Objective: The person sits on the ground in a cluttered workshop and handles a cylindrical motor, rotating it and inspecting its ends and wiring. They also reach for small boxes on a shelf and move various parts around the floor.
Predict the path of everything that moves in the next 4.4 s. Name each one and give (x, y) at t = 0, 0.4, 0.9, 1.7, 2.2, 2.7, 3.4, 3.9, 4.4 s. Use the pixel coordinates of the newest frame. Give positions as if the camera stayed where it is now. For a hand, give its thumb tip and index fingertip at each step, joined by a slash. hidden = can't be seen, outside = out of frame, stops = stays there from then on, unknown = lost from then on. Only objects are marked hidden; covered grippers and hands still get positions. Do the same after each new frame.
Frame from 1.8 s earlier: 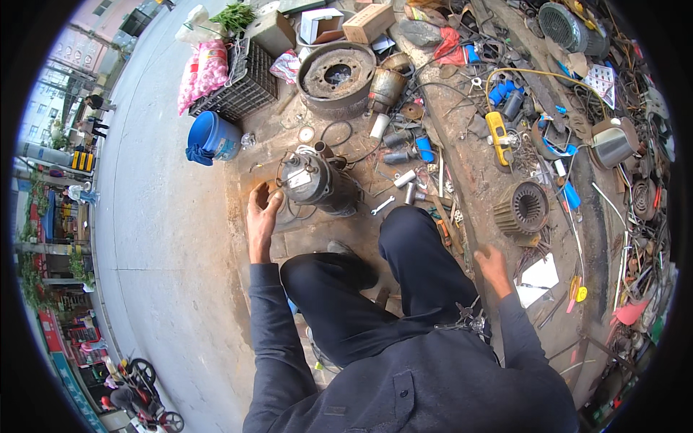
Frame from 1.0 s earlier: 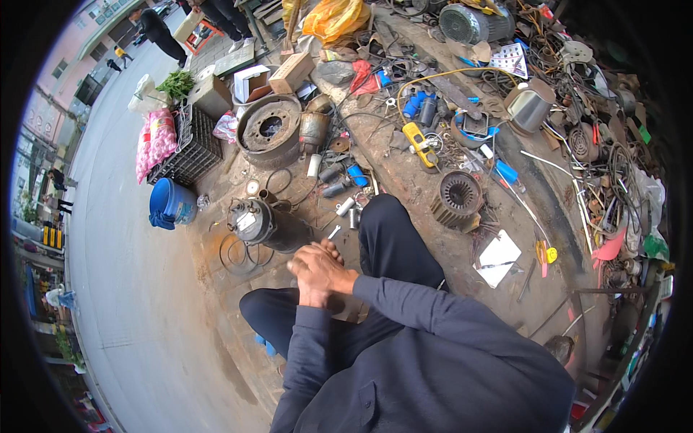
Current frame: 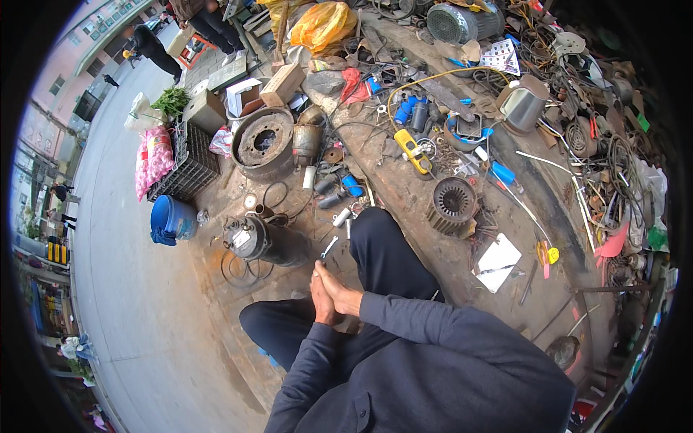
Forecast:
left hand: (318, 274)/(323, 266) (312, 278)/(318, 282) (319, 286)/(320, 288) (325, 278)/(324, 278) (325, 280)/(325, 282) (319, 279)/(320, 277) (301, 269)/(292, 252) (309, 252)/(303, 231) (301, 243)/(300, 236)
right hand: (313, 264)/(306, 275) (320, 270)/(320, 271) (322, 279)/(323, 277) (330, 265)/(326, 265) (334, 267)/(329, 268) (326, 263)/(321, 265) (292, 270)/(282, 257) (302, 220)/(285, 238) (305, 229)/(304, 240)

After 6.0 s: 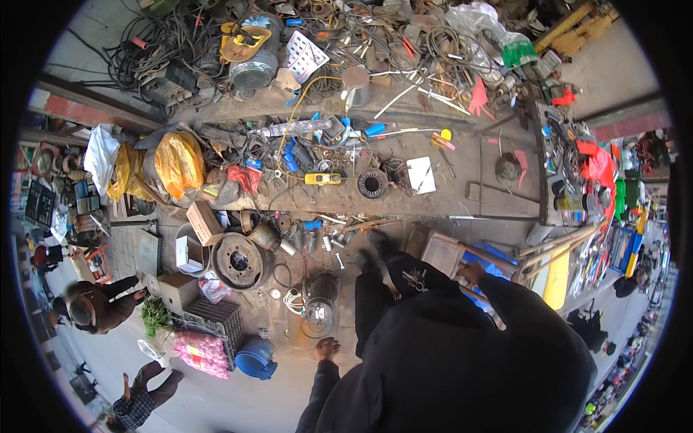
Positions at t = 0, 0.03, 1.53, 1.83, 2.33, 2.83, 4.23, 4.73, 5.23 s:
left hand: (331, 339)/(333, 337) (336, 341)/(337, 339) (366, 294)/(359, 289) (386, 280)/(376, 272) (418, 222)/(402, 211) (418, 134)/(401, 120) (371, 16)/(340, 15) outside outside
right hand: (457, 270)/(458, 273) (457, 280)/(457, 282) (489, 272)/(488, 275) (524, 224)/(520, 230) (528, 136)/(526, 141) (506, 67)/(507, 73) (491, 41)/(494, 39) (470, 14)/(471, 12) outside

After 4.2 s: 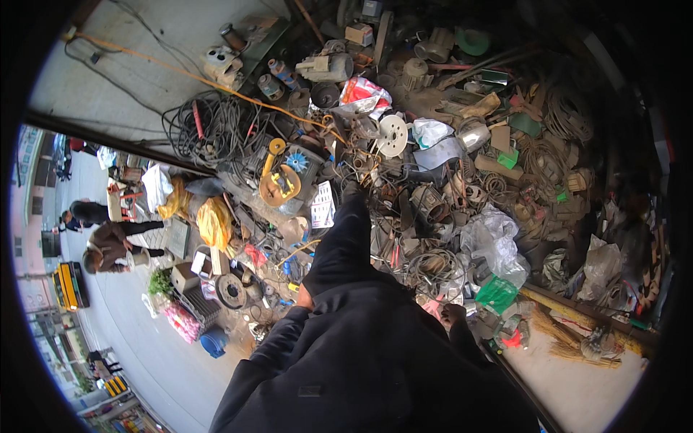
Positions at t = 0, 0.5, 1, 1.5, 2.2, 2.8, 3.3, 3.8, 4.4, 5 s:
left hand: (323, 298)/(313, 274) (291, 232)/(296, 226) (293, 133)/(297, 131) (349, 49)/(354, 48) (344, 30)/(344, 32) outside outside outside outside outside
right hand: (445, 304)/(447, 307) (433, 292)/(433, 293) (437, 259)/(434, 261) (443, 183)/(440, 189) (483, 96)/(482, 98) (480, 70)/(480, 71) (464, 60)/(463, 62) (466, 44)/(465, 46) (480, 38)/(480, 43) (495, 25)/(493, 26)

